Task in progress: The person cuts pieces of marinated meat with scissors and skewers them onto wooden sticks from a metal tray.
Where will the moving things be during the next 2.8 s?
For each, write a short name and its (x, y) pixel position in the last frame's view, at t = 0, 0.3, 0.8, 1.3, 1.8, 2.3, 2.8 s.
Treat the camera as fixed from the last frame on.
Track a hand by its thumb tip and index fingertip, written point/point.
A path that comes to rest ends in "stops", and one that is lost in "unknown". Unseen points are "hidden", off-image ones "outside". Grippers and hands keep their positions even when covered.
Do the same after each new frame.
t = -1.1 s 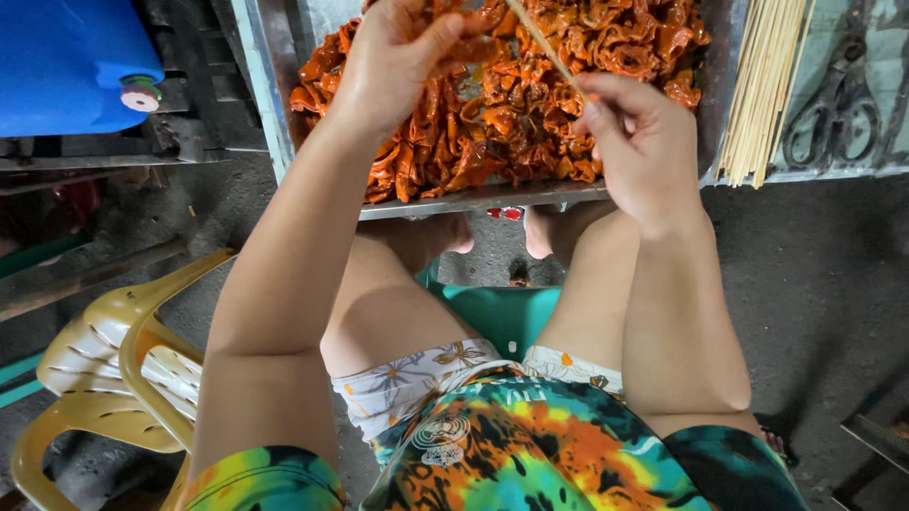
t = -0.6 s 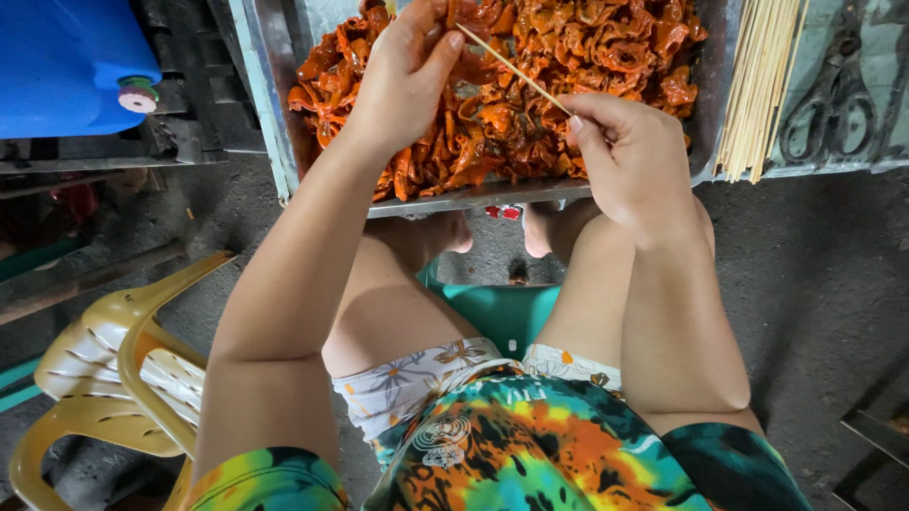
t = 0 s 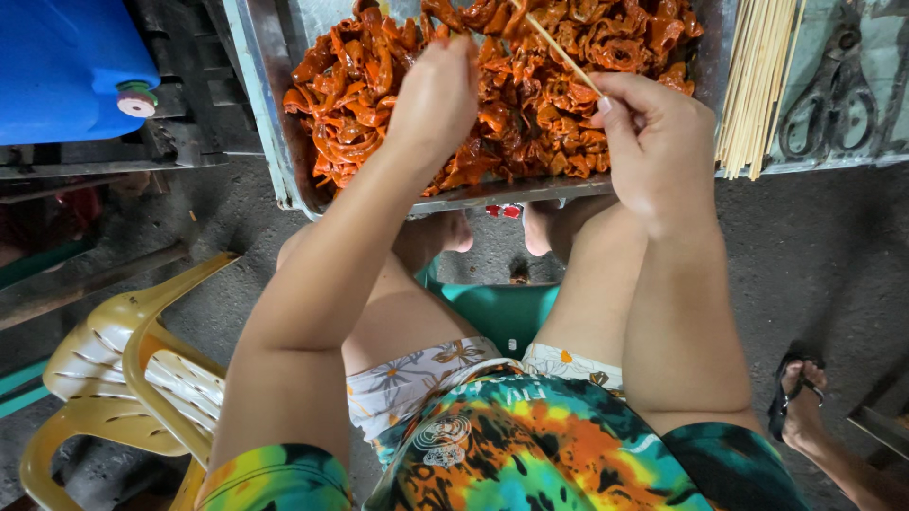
wooden skewer: (561, 53) (562, 50) (556, 58) (527, 78) (540, 74) (537, 94) (547, 89)
strip of orange marinated meat: (486, 18) (502, 30) (502, 32) (454, 20) (447, 12) (466, 36) (491, 37)
left hand: (471, 64)/(469, 42) (502, 89)/(496, 68) (456, 45)/(459, 23) (435, 21)/outside (420, 3)/outside (444, 45)/(446, 25) (480, 55)/(476, 18)
right hand: (608, 100)/(597, 78) (611, 102)/(598, 78) (608, 106)/(599, 85) (591, 125)/(579, 101) (598, 118)/(588, 93) (586, 136)/(579, 111) (580, 124)/(571, 100)

